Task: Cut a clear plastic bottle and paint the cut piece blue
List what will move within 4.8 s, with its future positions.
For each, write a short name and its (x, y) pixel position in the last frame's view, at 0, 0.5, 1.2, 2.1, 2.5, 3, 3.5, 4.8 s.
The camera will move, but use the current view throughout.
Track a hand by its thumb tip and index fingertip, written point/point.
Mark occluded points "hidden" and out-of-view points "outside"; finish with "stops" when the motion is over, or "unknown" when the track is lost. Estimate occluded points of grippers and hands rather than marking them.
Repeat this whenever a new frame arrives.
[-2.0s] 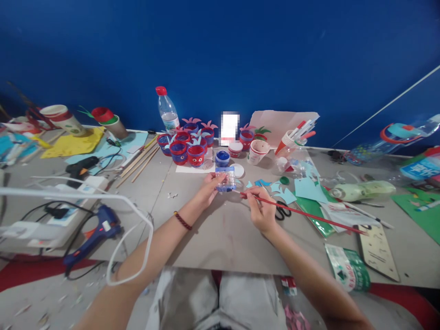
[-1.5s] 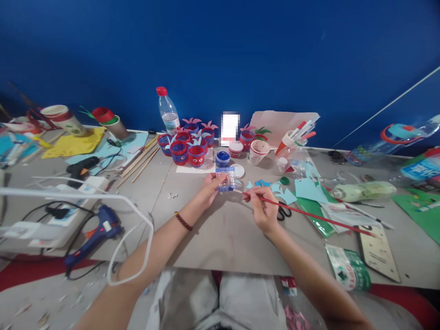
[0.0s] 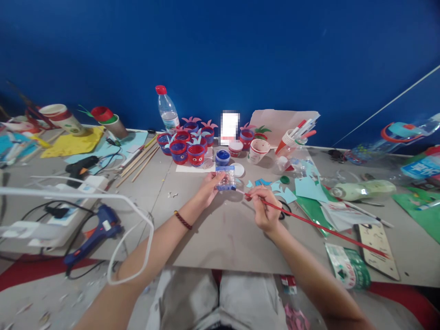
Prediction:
long red paintbrush: (306, 221) (306, 209) (283, 214) (277, 229) (286, 222) (282, 233) (299, 230) (299, 221)
left hand: (225, 172)/(222, 174) (224, 171)/(225, 174) (227, 176)/(234, 176) (231, 177)/(228, 172) (223, 170)/(218, 168) stops
right hand: (255, 198)/(251, 199) (254, 191)/(251, 195) (262, 185)/(254, 179) (254, 194)/(244, 187) (251, 196)/(244, 193) (244, 203)/(235, 203) (253, 200)/(246, 201) (255, 197)/(248, 200)

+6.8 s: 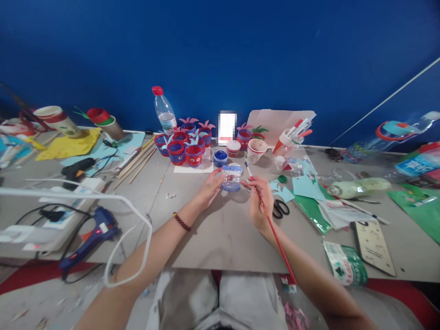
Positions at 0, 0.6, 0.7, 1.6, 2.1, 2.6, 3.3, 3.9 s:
clear cut plastic bottle piece with blue paint: (231, 179) (222, 174) (223, 174) (226, 177) (225, 175) (225, 176) (226, 176) (229, 179)
long red paintbrush: hidden (273, 229) (274, 230) (292, 235) (278, 237) (280, 220) (287, 219) (272, 220)
left hand: (225, 174)/(224, 168) (217, 166)/(226, 170) (218, 167)/(225, 170) (225, 174)/(221, 169) (222, 171)/(221, 170) (222, 171)/(223, 171) (223, 173)/(221, 169) (227, 178)/(220, 166)

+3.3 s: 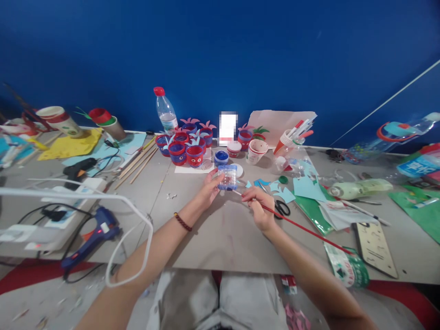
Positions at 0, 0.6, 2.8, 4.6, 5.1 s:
clear cut plastic bottle piece with blue paint: (227, 177) (231, 179) (251, 183) (284, 167) (243, 183)
long red paintbrush: (289, 220) (273, 221) (270, 215) (283, 204) (263, 215)
right hand: (251, 202)/(245, 205) (259, 184)/(254, 181) (250, 186)/(264, 183) (277, 175)/(292, 178) (241, 190)/(258, 184)

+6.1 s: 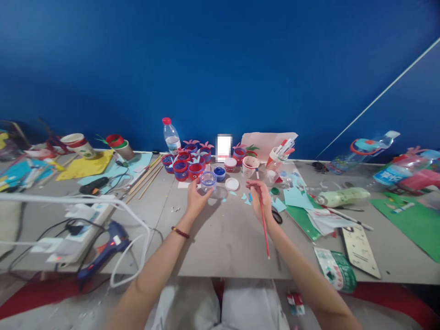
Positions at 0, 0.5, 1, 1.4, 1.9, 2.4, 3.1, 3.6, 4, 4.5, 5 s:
long red paintbrush: (263, 214) (280, 192) (291, 173) (318, 182) (349, 182) (353, 182) (352, 187) (344, 165) (310, 156) (278, 159) (253, 176)
white paper cup of reddish water: (250, 167) (250, 167) (250, 167) (250, 167) (250, 165) (250, 166) (207, 213) (233, 194) stops
left hand: (211, 188)/(202, 178) (211, 188)/(203, 177) (212, 190)/(203, 178) (233, 197)/(227, 192) (257, 175)/(238, 162) (256, 170)/(246, 164) (215, 220)/(204, 206) (237, 204)/(230, 189) stops
right hand: (252, 187)/(249, 185) (258, 164)/(256, 166) (268, 147)/(267, 147) (286, 143)/(280, 144) (321, 138)/(294, 145) (324, 136)/(296, 145) (318, 137)/(291, 146) (281, 145)/(273, 155) (260, 152)/(264, 171) (242, 164)/(252, 179) (240, 166)/(255, 181)

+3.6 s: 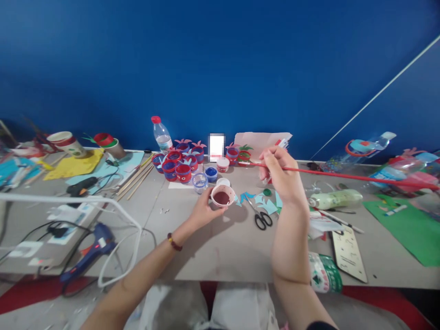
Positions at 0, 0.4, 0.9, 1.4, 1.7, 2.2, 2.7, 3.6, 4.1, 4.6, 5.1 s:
long red paintbrush: (329, 174) (296, 162) (266, 164) (240, 180) (233, 181) (232, 177) stops
right hand: (266, 150)/(260, 160) (245, 156)/(251, 175) (228, 168)/(240, 183) (226, 170)/(242, 185) (223, 181)/(228, 190) (225, 178)/(231, 189) (226, 180)/(225, 189) (223, 179)/(228, 190) (225, 174)/(232, 186) (223, 174)/(232, 187) (224, 177)/(234, 190)

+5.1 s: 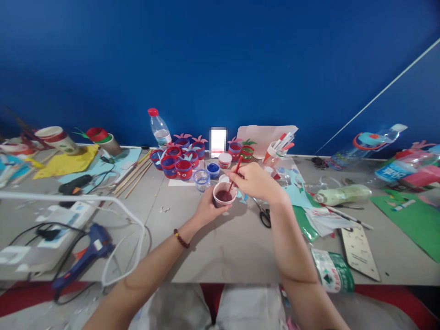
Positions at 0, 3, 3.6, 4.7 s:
long red paintbrush: (234, 175) (202, 191) (227, 172) (224, 175)
left hand: (230, 205)/(225, 188) (211, 195)/(218, 191) (230, 208)/(212, 181) (229, 205)/(222, 186)
right hand: (229, 172)/(240, 187) (225, 180)/(222, 171) (220, 171)/(226, 181) (220, 176)/(224, 185)

